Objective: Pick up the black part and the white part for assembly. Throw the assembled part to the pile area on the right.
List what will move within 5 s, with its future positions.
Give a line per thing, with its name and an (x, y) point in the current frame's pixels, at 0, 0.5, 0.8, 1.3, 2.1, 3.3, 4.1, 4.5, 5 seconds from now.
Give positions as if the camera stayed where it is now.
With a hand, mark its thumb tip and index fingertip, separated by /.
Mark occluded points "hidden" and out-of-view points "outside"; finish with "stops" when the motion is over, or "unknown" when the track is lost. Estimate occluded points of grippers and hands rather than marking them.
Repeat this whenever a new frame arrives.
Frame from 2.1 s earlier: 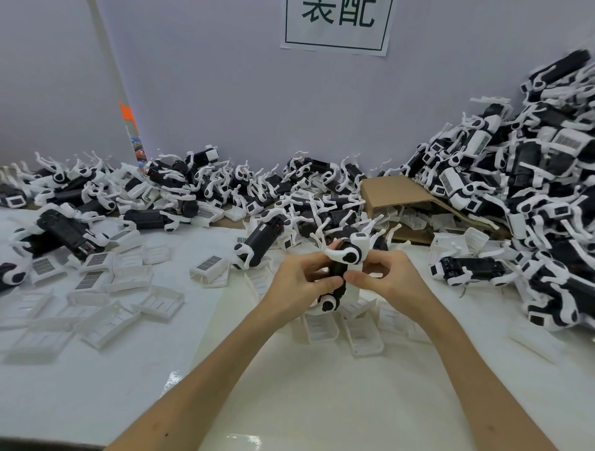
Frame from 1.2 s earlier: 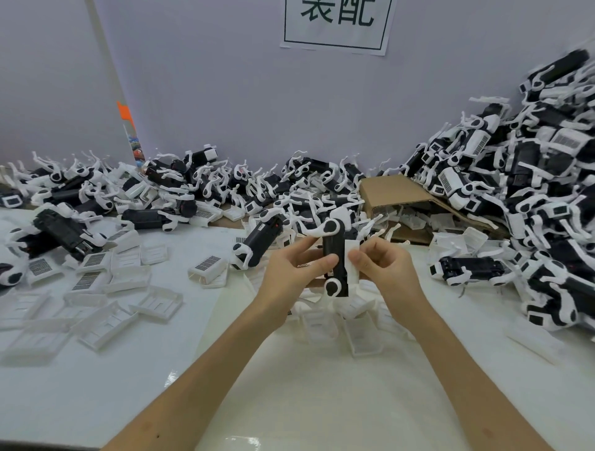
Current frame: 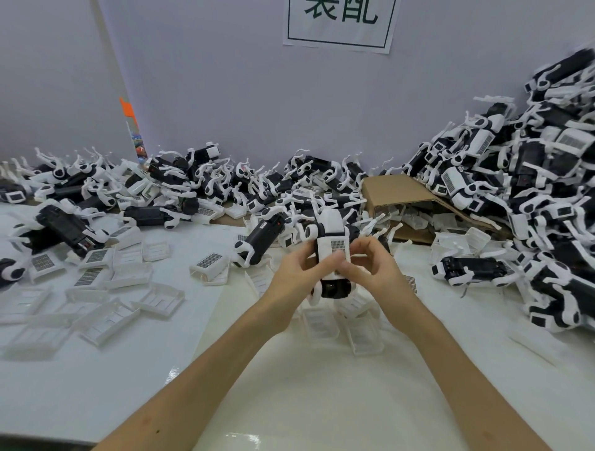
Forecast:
black and white toy robot dog: (333, 256) (329, 256) (328, 257) (326, 256) (332, 266) hidden outside stops
black and white toy robot dog: (261, 238) (261, 238) (261, 238) (261, 238) (261, 238) (261, 238) (272, 239) (273, 213) (290, 216)
white cover with grid pattern: (333, 254) (329, 256) (328, 256) (326, 263) (334, 271) hidden hidden hidden hidden
left hand: (340, 250)/(342, 242) (327, 250)/(337, 245) (327, 251)/(339, 244) (330, 242)/(337, 239) (343, 243)/(353, 262) (294, 234)/(303, 234) (268, 245)/(256, 227) (247, 212)/(269, 224) (279, 224)/(294, 230)
right hand: (335, 261)/(342, 250) (327, 262)/(322, 248) (327, 264)/(321, 249) (332, 257)/(321, 249) (365, 237)/(373, 266) (419, 134)/(425, 115) (356, 262)/(364, 259) (349, 277)/(348, 274) (377, 247)/(371, 258)

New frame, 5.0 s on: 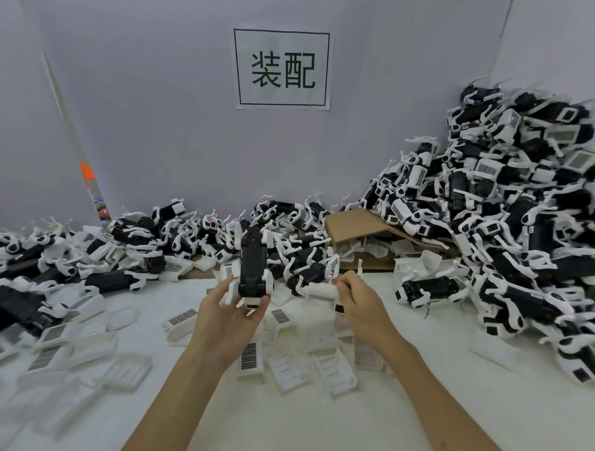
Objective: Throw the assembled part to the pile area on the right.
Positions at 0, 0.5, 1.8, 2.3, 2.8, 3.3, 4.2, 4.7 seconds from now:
black and white toy robot dog: (252, 265) (262, 266) (312, 317) (312, 317) (312, 319) (316, 282) (296, 297) (286, 301)
white cover with grid pattern: (321, 291) (320, 284) (316, 304) (315, 307) (316, 310) (319, 286) (300, 300) (285, 305)
left hand: (241, 274)/(259, 277) (254, 270)/(275, 268) (303, 297)/(303, 287) (301, 299)/(301, 299) (297, 306)/(301, 299) (292, 289)/(292, 276) (292, 296)/(301, 294) (283, 284)/(298, 287)
right hand: (338, 282)/(335, 293) (321, 291)/(333, 281) (311, 294)/(308, 299) (321, 292)/(305, 299) (315, 298)/(293, 326) (314, 293)/(318, 272) (292, 301)/(294, 294) (314, 284)/(313, 291)

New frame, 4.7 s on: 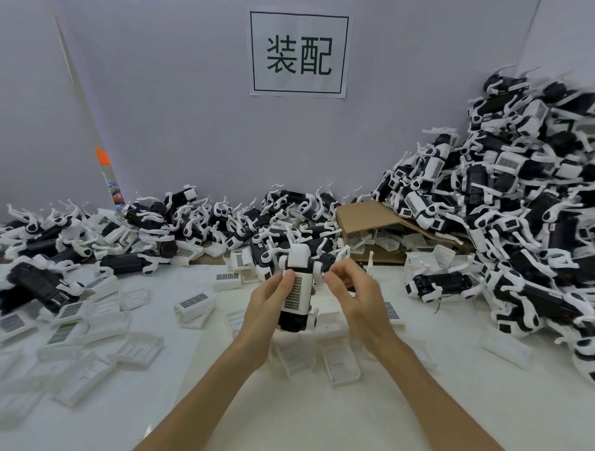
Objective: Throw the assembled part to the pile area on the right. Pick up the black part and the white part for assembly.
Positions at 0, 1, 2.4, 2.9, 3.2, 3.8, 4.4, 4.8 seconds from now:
black and white toy robot dog: (297, 288) (347, 307) hidden hidden hidden hidden hidden hidden
black and white toy robot dog: hidden hidden (360, 279) (324, 294) (286, 282) (299, 279) (309, 284) (308, 286)
white cover with grid pattern: (296, 292) (347, 306) hidden hidden hidden hidden hidden hidden
white cover with grid pattern: hidden hidden hidden hidden (351, 320) (354, 278) (316, 275) (312, 279)
left hand: (295, 271)/(309, 276) (252, 263)/(272, 271) (300, 274)/(303, 278) (334, 310)/(326, 284) (290, 268)/(293, 272) (289, 278)/(302, 266) (292, 264)/(323, 271) (297, 266)/(326, 272)
right hand: (326, 272)/(324, 280) (343, 260)/(332, 268) (372, 261)/(366, 269) (349, 267)/(332, 267) (348, 294)/(357, 287) (355, 275)/(347, 266) (331, 296)/(322, 271) (327, 301)/(318, 276)

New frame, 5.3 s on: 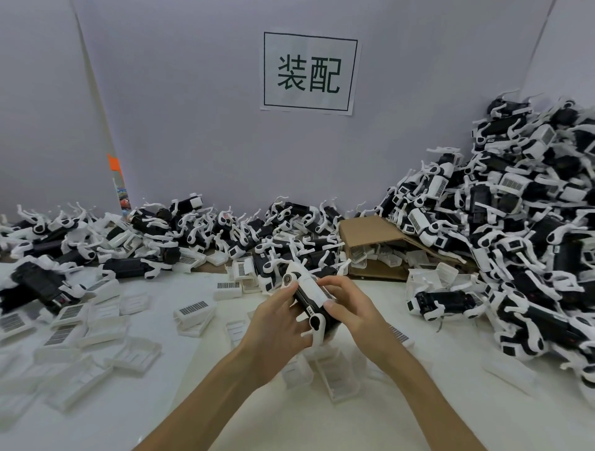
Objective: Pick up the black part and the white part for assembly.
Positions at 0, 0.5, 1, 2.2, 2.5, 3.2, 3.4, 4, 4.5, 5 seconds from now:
black and white toy robot dog: (311, 300) (307, 297) (297, 294) (303, 299) (304, 307) (305, 309) (303, 311) (312, 305) stops
white cover with grid pattern: (314, 293) (310, 291) (298, 291) (302, 305) (302, 313) (303, 315) (301, 318) (299, 316) (302, 318) (300, 312)
left hand: (304, 282)/(330, 288) (313, 292)/(323, 286) (304, 289)/(307, 280) (313, 288)/(313, 282) (313, 290)/(317, 289) (315, 291)/(320, 295) (314, 291)/(319, 296) (319, 317)/(314, 300) (319, 320)/(311, 304) (314, 318)/(306, 297)
right hand: (326, 303)/(315, 285) (326, 302)/(310, 284) (315, 303)/(308, 282) (310, 298)/(311, 271) (310, 297)/(307, 278) (312, 298)/(311, 284) (309, 305)/(312, 283) (307, 317)/(308, 284) (305, 324)/(306, 290) (307, 314)/(314, 286)

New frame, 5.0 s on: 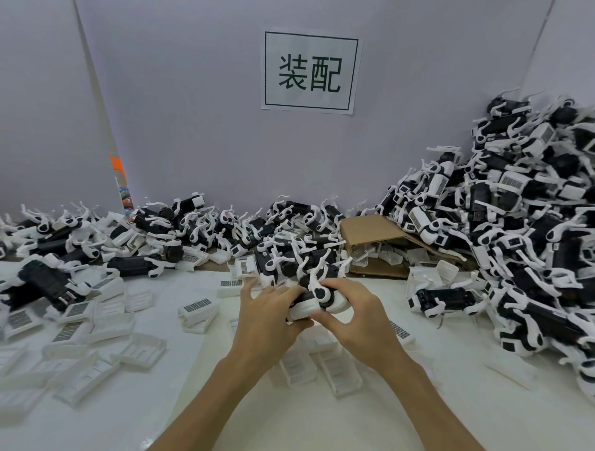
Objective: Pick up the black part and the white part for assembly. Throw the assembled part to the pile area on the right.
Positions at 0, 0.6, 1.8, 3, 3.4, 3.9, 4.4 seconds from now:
white cover with grid pattern: (303, 309) (317, 296) hidden hidden hidden hidden hidden
white cover with grid pattern: (401, 333) (401, 333) (401, 333) (365, 299) (352, 286) (365, 284) (364, 270)
left hand: (317, 315)/(309, 294) (325, 296)/(314, 286) (289, 301)/(279, 284) (319, 296)/(315, 272) (308, 279)/(302, 271) (323, 276)/(326, 293) (305, 279)/(313, 285)
right hand: (310, 310)/(316, 283) (342, 285)/(329, 272) (369, 271)/(368, 254) (366, 281)/(361, 291) (348, 282)/(345, 277) (358, 282)/(360, 279) (364, 272)/(355, 264)

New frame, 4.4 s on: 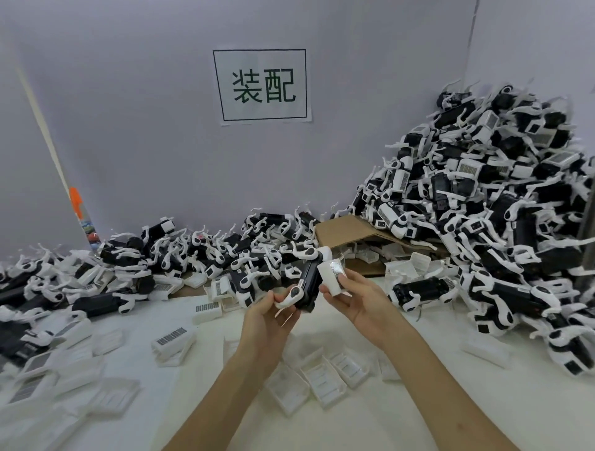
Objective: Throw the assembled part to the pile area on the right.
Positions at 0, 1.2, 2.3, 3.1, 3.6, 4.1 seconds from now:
black and white toy robot dog: (308, 281) (315, 275) (306, 291) (292, 295) (300, 301) (299, 316)
white cover with grid pattern: (332, 276) (325, 274) (306, 292) (291, 299) (298, 303) (302, 311)
left hand: (278, 293)/(285, 298) (284, 291)/(290, 300) (311, 298)/(302, 296) (290, 282)/(299, 291) (299, 282)/(308, 301) (257, 272)/(295, 300)
right hand: (335, 276)/(326, 270) (332, 267)/(306, 269) (308, 289)/(299, 284) (297, 297)/(286, 287) (323, 272)/(323, 278) (321, 284)/(307, 285)

